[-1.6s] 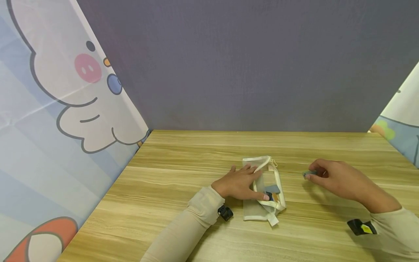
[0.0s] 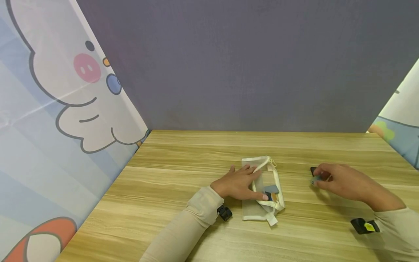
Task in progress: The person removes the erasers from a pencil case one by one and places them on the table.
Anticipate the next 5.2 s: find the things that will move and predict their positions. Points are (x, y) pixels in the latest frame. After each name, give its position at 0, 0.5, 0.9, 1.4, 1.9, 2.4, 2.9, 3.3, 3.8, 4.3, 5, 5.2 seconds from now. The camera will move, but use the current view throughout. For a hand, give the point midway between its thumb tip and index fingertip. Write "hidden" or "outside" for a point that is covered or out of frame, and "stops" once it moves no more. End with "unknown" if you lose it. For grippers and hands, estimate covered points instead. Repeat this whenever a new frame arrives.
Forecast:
small blue eraser: (316, 180) (321, 185) stops
right hand: (317, 183) (323, 189) (325, 190) (325, 188) (325, 187) (321, 182) (315, 178) (306, 177) (292, 181) (283, 180) (275, 186) (274, 188)

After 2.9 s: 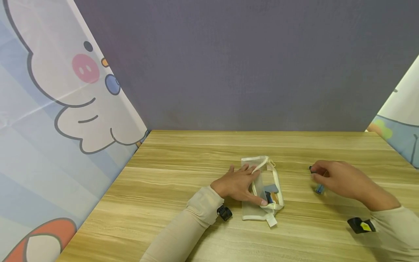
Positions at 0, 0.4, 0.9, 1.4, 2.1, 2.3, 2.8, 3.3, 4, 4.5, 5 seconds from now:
right hand: (314, 177) (305, 176) (291, 180) (282, 180) (275, 185) stops

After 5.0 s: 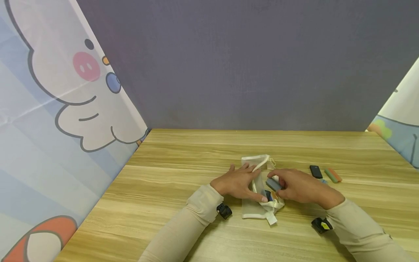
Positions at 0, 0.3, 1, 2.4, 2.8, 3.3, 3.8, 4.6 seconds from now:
flat gray eraser: (273, 184) (273, 183) (273, 180) (279, 170) (283, 168) (287, 165) (291, 163) (299, 161)
right hand: (274, 188) (273, 185) (273, 183) (280, 173) (284, 169) (288, 167) (293, 165) (303, 163)

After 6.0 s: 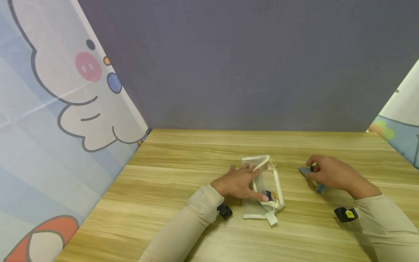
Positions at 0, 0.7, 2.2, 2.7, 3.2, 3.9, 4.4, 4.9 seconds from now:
right hand: (311, 173) (296, 171) (272, 190) (269, 195) (269, 198) (273, 201) (276, 200) (276, 201)

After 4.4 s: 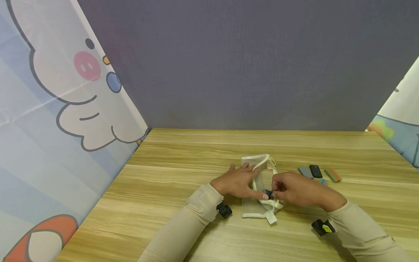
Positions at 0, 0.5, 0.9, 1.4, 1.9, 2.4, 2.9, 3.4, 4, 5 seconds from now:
blue, white and orange eraser: (272, 194) (274, 196) (275, 198) (275, 196) (274, 196) (275, 193) (277, 190) (281, 186) (288, 183) (295, 181)
right hand: (275, 199) (275, 200) (279, 205) (277, 200) (276, 197) (277, 194) (281, 188) (285, 186) (293, 181) (301, 178)

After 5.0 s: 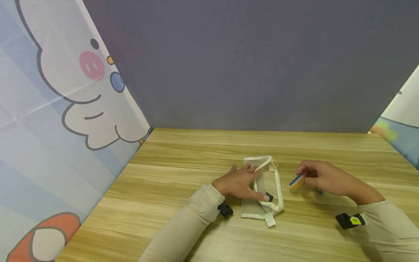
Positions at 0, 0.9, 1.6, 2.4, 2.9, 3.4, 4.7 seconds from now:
right hand: (303, 180) (308, 180) (307, 181) (307, 177) (308, 174) (306, 173) (277, 188)

